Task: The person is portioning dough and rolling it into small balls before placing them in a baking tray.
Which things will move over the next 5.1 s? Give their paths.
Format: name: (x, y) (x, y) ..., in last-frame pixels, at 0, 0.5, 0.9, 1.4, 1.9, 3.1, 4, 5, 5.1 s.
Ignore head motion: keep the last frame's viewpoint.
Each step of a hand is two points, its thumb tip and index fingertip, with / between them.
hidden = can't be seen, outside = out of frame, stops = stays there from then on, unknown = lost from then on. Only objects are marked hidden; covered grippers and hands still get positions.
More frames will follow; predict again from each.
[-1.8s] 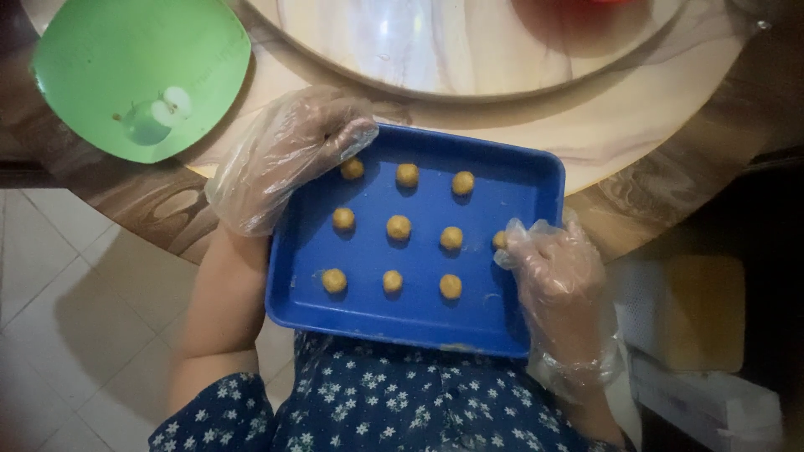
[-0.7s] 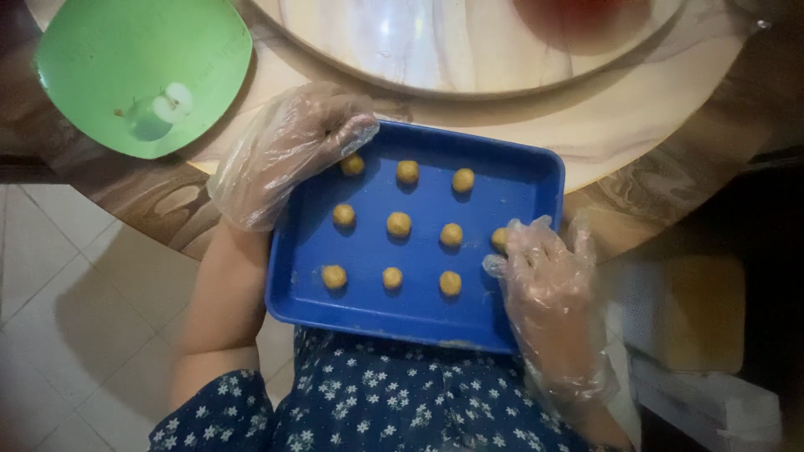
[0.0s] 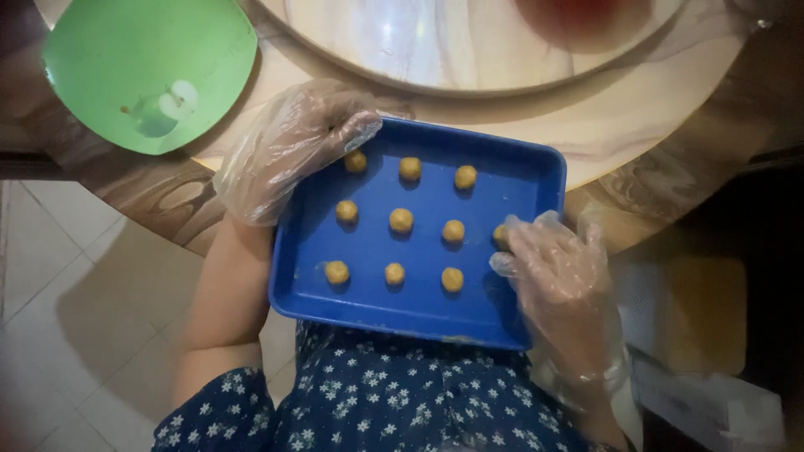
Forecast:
left hand: (377, 113)/(372, 125) (377, 113)/(379, 128) (375, 112)/(382, 116) (371, 112)/(383, 111) (375, 111)/(385, 110) (370, 116)/(372, 121) (372, 118)/(368, 129) (369, 118)/(373, 121) (364, 118)/(370, 118)
right hand: (517, 253)/(511, 228) (506, 253)/(503, 231) (503, 253)/(504, 229) (497, 247)/(502, 222) (491, 245)/(497, 222) (492, 246)/(496, 223) (508, 246)/(509, 225) stops

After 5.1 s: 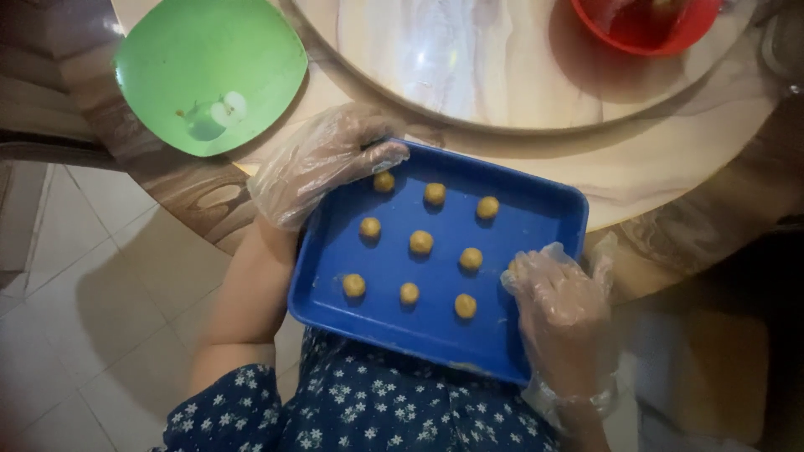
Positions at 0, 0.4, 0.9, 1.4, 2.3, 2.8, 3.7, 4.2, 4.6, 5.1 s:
blue baking tray: (437, 259) (434, 265) (434, 267) (436, 265) (437, 256) (436, 253) (448, 244) (436, 259) stops
left hand: (401, 143)/(405, 143) (418, 165)/(407, 161) (399, 156)/(404, 154) (406, 155)/(396, 170) (407, 147)/(390, 164) (400, 145)/(398, 154) (419, 149)/(414, 158) (399, 151)/(392, 160) (394, 147)/(390, 152) (391, 143)/(397, 148)
right hand: (520, 275)/(524, 265) (509, 271)/(518, 269) (499, 286)/(515, 264) (514, 280)/(519, 263) (516, 279)/(522, 269) (525, 279)/(530, 278) (550, 282)/(537, 261) (529, 292)/(522, 272) (496, 275)/(517, 234) (496, 262)/(514, 241)

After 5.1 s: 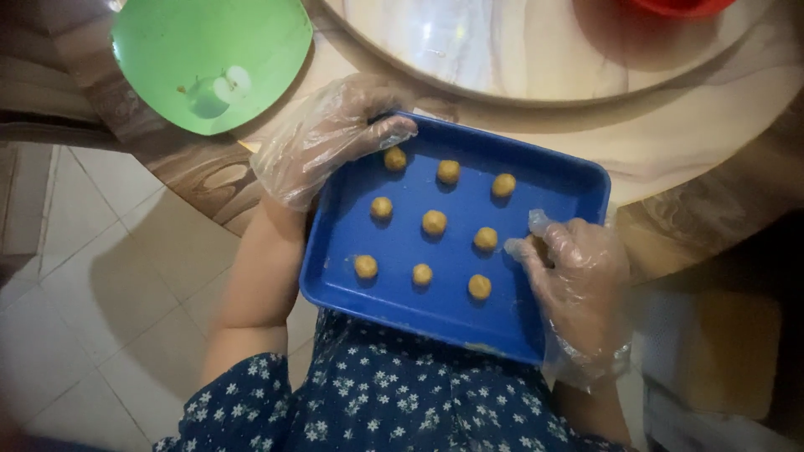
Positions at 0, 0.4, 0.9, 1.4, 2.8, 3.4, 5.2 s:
blue baking tray: (454, 236) (456, 233) (464, 225) (467, 230) (470, 231) (472, 232) (467, 239)
larger piece of yellow dough: (538, 246) (534, 248) (542, 246) (543, 250) (541, 245) (541, 245) (554, 257)
left hand: (410, 117)/(414, 123) (422, 121)/(413, 128) (440, 122)/(421, 136) (442, 128)/(424, 139) (444, 123)/(433, 137) (447, 124)/(431, 142) (447, 143)/(449, 109)
right hand: (515, 243)/(535, 220) (529, 267)/(532, 240) (560, 258)/(568, 241) (549, 267)/(564, 247) (550, 265)/(555, 244) (534, 261)/(542, 236) (637, 252)/(654, 209)

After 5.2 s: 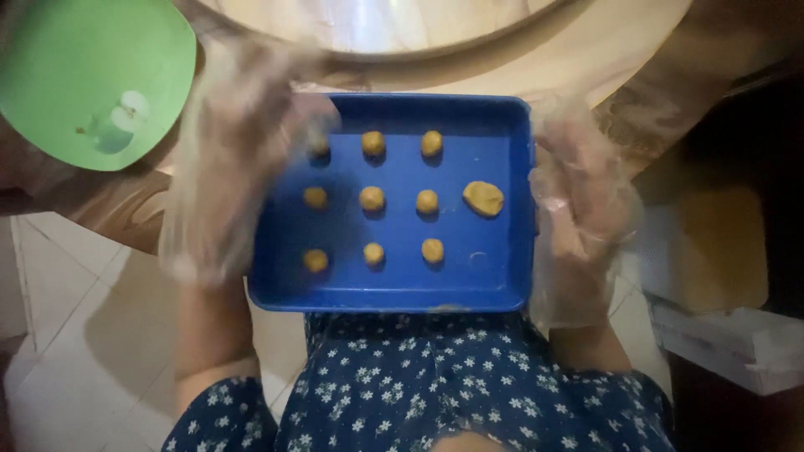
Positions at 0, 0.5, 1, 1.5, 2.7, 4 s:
left hand: (329, 111)/(324, 75) (488, 283)/(486, 293) (525, 307)/(520, 312) (538, 324)/(535, 317) (293, 65)/(299, 87) (301, 71)/(306, 86)
right hand: (551, 173)/(556, 125) (579, 201)/(624, 135) (516, 209)/(624, 93) (455, 200)/(578, 113) (462, 184)/(466, 173) (503, 204)/(489, 173)

